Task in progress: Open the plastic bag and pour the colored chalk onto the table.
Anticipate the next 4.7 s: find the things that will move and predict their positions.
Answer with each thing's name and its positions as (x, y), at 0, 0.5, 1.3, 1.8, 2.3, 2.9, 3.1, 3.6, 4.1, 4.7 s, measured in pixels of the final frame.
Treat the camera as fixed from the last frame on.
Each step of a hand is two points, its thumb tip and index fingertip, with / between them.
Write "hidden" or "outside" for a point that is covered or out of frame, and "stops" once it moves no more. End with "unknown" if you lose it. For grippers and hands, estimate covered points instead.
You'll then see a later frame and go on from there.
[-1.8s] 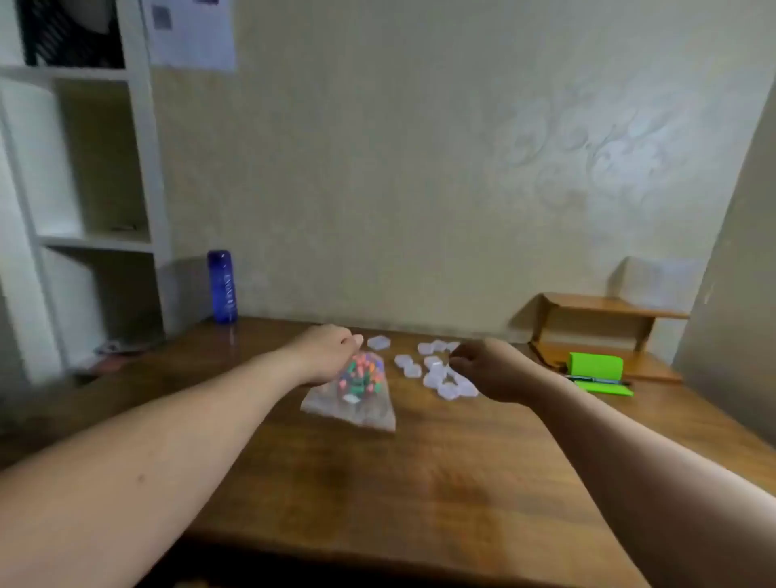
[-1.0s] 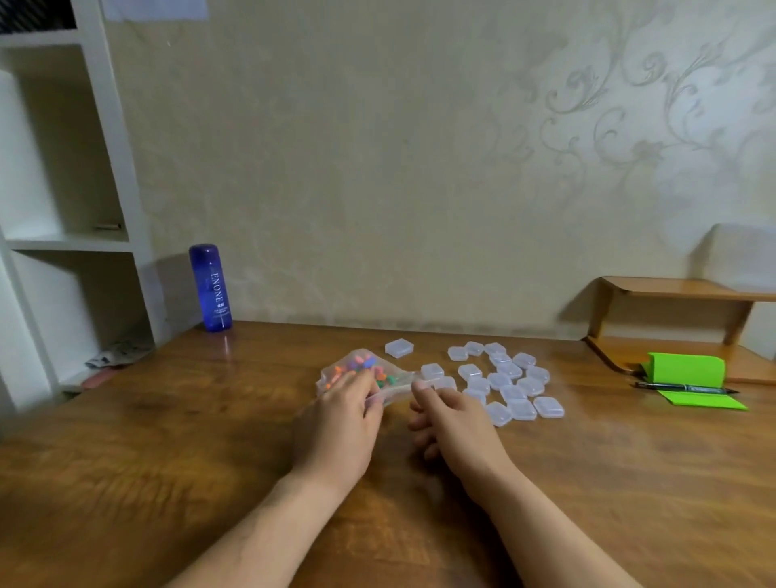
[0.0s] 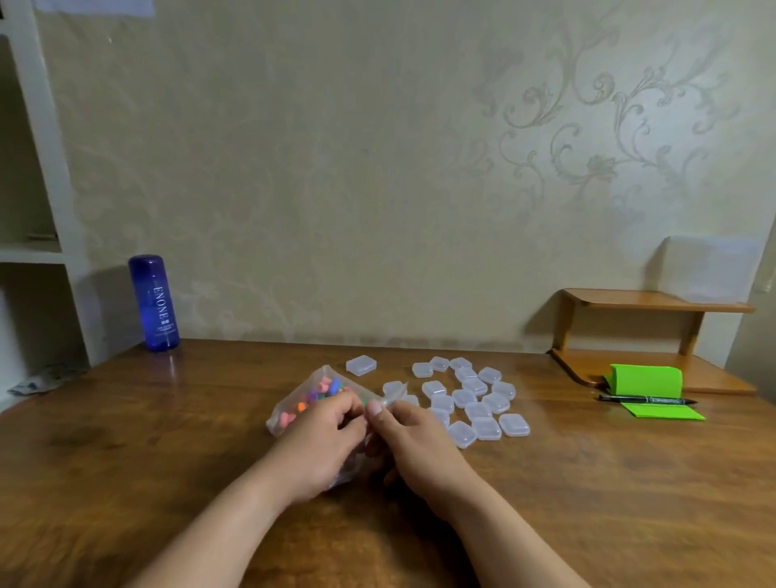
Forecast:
clear plastic zip bag: (318, 406) (362, 417) (348, 425) (335, 425) (328, 397) (341, 400) (339, 401) (347, 417) (359, 417) (358, 419)
bunch of colored chalk pieces: (310, 399) (357, 410) (329, 428) (319, 423) (316, 418) (322, 416) (321, 409) (316, 424) (324, 419) (326, 418)
left hand: (368, 412)/(375, 428) (348, 396)/(343, 401) (322, 365)/(317, 340) (308, 381)/(315, 399) (293, 361)/(297, 356) (294, 357)/(298, 353) (285, 350)/(296, 356) (307, 354)/(320, 367) (309, 381)/(313, 384) (306, 397)/(308, 394)
right hand: (373, 400)/(366, 428) (388, 421)/(384, 440) (364, 425)/(358, 447) (351, 440)/(345, 444) (343, 416)/(332, 388) (347, 422)/(334, 375) (314, 423)/(333, 359) (313, 435)/(315, 420) (317, 435)/(331, 414) (321, 424)/(320, 395)

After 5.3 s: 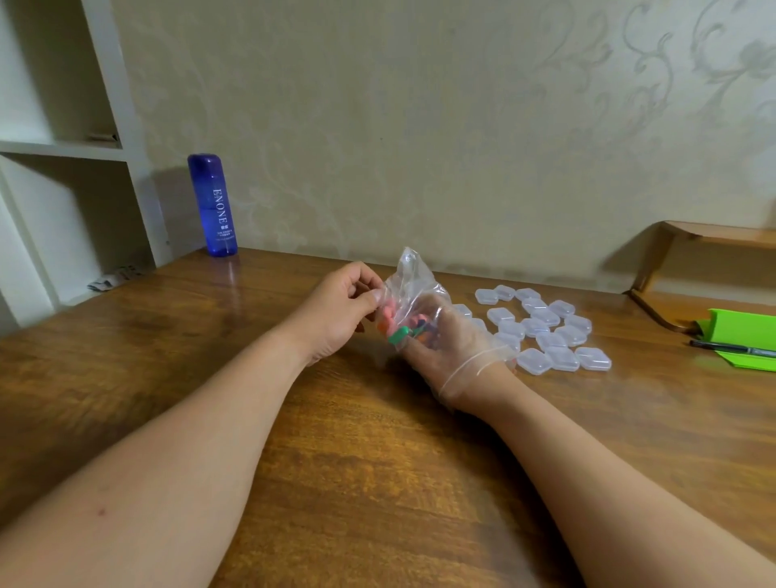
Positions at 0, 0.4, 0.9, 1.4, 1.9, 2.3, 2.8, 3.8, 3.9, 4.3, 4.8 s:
clear plastic zip bag: (430, 327) (434, 328) (432, 329) (428, 336) (425, 338) (425, 336) (419, 327) (375, 332) (376, 331) (379, 329) (373, 325)
bunch of colored chalk pieces: (400, 325) (404, 329) (403, 334) (399, 339) (398, 348) (397, 352) (404, 335) (374, 352) (374, 352) (382, 350) (370, 347)
left hand: (381, 296)/(384, 295) (387, 297)/(385, 301) (387, 300)/(387, 292) (389, 309)/(388, 303) (380, 314)/(380, 306) (370, 316)/(373, 310) (361, 308)/(366, 304) (342, 289)/(334, 303) (343, 290)/(334, 303) (334, 293)/(328, 304) (321, 288)/(319, 295)
right hand: (395, 337)/(404, 316) (391, 342)/(397, 315) (388, 348)/(399, 326) (377, 348)/(386, 337) (375, 358)/(385, 345) (374, 361)/(375, 356) (392, 344)/(393, 329) (370, 344)/(372, 318) (378, 339)/(378, 314) (426, 300)/(419, 289) (435, 308)/(436, 306)

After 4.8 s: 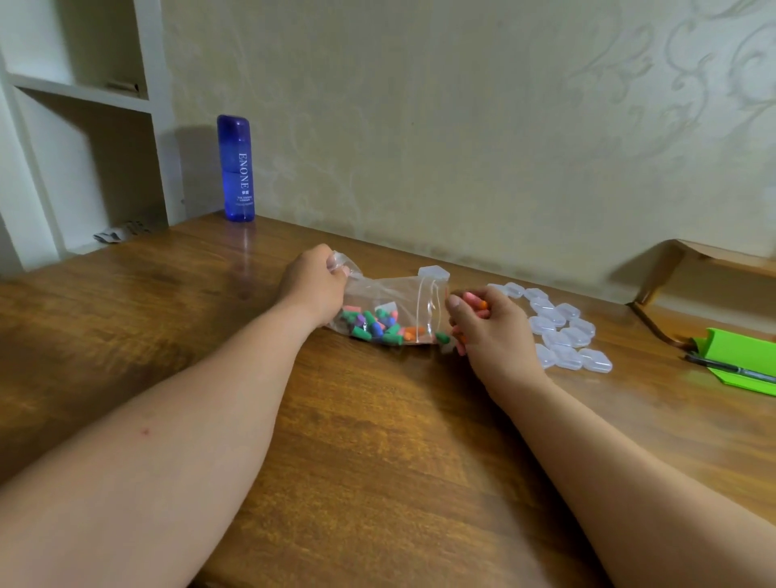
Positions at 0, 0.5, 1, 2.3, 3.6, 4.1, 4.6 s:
clear plastic zip bag: (388, 306) (378, 304) (376, 299) (362, 279) (368, 288) (362, 292) (370, 292)
bunch of colored chalk pieces: (382, 326) (374, 323) (378, 322) (352, 307) (360, 316) (369, 309) (398, 327)
left hand: (342, 263)/(339, 270) (337, 257)/(335, 247) (346, 241)/(336, 235) (334, 235)/(350, 247) (328, 236)/(342, 240) (322, 237)/(339, 249) (320, 238)/(334, 252)
right hand: (454, 294)/(454, 293) (437, 327)/(437, 309) (445, 310)/(429, 295) (335, 311)/(347, 316) (346, 316)/(342, 313) (366, 316)/(363, 309) (380, 333)/(378, 334)

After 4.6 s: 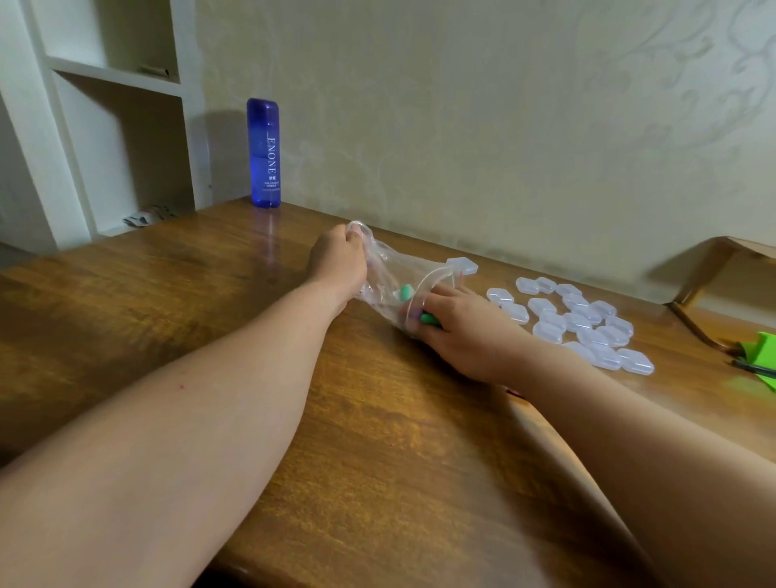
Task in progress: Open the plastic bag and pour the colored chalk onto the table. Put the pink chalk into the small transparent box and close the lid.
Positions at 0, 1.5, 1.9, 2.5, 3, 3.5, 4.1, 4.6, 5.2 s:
clear plastic zip bag: (398, 281) (410, 286) (408, 285) (400, 283) (412, 288) (417, 286) (420, 285) (438, 285) (470, 265)
bunch of colored chalk pieces: (429, 318) (451, 341) (467, 347) stops
orange chalk piece: hidden hidden hidden hidden hidden hidden (602, 427) (565, 393) (566, 373)
green chalk piece: (406, 292) (403, 292) (404, 292) hidden hidden (465, 301) stops
left hand: (349, 225)/(362, 240) (353, 224)/(364, 237) (354, 225)/(367, 238) (356, 225)/(370, 235) (359, 226)/(372, 242) (360, 232)/(366, 231) (368, 218)/(341, 213) (373, 205)/(345, 197) (407, 208)/(394, 194)
right hand: (410, 323)/(407, 324) (440, 345)/(431, 333) (458, 298)/(428, 290) (427, 315)/(422, 328) (481, 315)/(457, 318) (529, 280)/(507, 276) (594, 268)/(572, 271) (559, 374)/(559, 373) (560, 334)/(559, 344)

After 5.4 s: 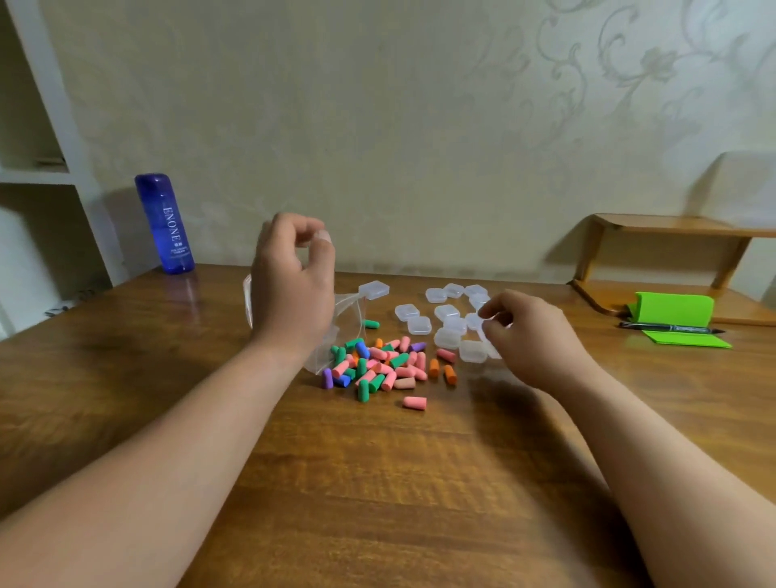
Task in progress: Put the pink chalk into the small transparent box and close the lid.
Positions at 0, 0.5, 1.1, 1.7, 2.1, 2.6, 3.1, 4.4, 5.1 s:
small transparent lidded box: (473, 352) (470, 343) (426, 291) (421, 306) (422, 312) (417, 312) (418, 306) (429, 313) (452, 330)
left hand: (318, 235)/(320, 230) (368, 283)/(377, 282) (422, 309)/(426, 288) (437, 317)/(428, 306) (438, 328)/(435, 303) (437, 325)/(434, 301) (430, 323)/(436, 295) (432, 328)/(437, 310) (428, 323)/(436, 319)
right hand: (489, 317)/(482, 312) (452, 353)/(458, 329) (440, 303)/(436, 288) (440, 307)/(427, 312) (443, 299)/(435, 320) (435, 317)/(432, 316) (435, 315)/(435, 320) (432, 316)/(435, 328) (431, 312)/(434, 320)

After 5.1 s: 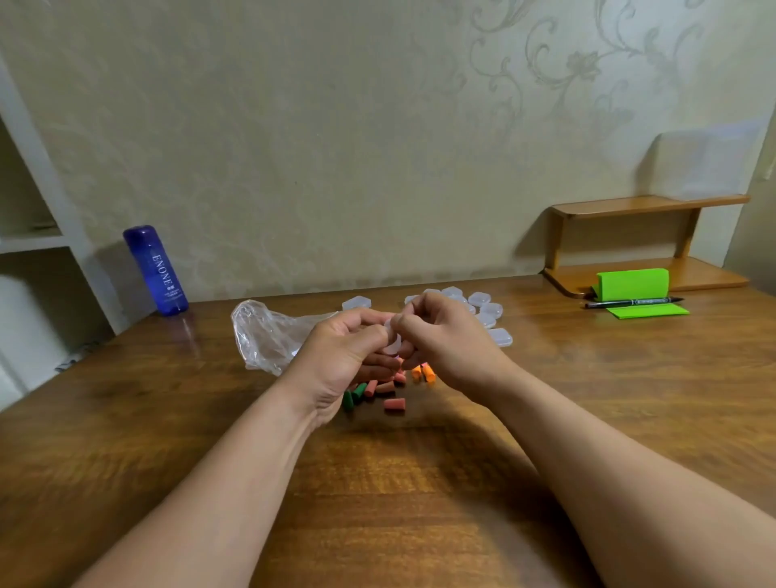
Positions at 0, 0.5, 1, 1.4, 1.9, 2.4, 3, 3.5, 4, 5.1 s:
small transparent lidded box: (392, 338) (388, 349) (312, 395) (317, 390) (318, 388) (315, 387) (316, 385) (302, 385) (303, 386) (315, 384)
pink chalk piece: (394, 404) (394, 404) (390, 406) (334, 355) (321, 401) (317, 400) (318, 399) (305, 399) (305, 400) hidden
pink chalk piece: hidden hidden hidden hidden hidden (386, 387) (380, 383) (294, 369) (309, 388) hidden
left hand: (394, 332)/(401, 327) (387, 364)/(397, 348) (302, 355)/(336, 367) (300, 353)/(340, 359) (297, 356)/(344, 363) (296, 357)/(338, 366) (296, 355)/(339, 366) (289, 358)/(328, 363) (290, 358)/(331, 365) (306, 361)/(343, 364)
right hand: (395, 322)/(400, 329) (404, 309)/(394, 319) (387, 404)/(400, 401) (337, 358)/(350, 356) (343, 357)/(334, 361) (391, 368)/(380, 363) (381, 377)/(377, 375) (300, 371)/(296, 366) (321, 384)/(300, 391) (317, 389)/(315, 373)

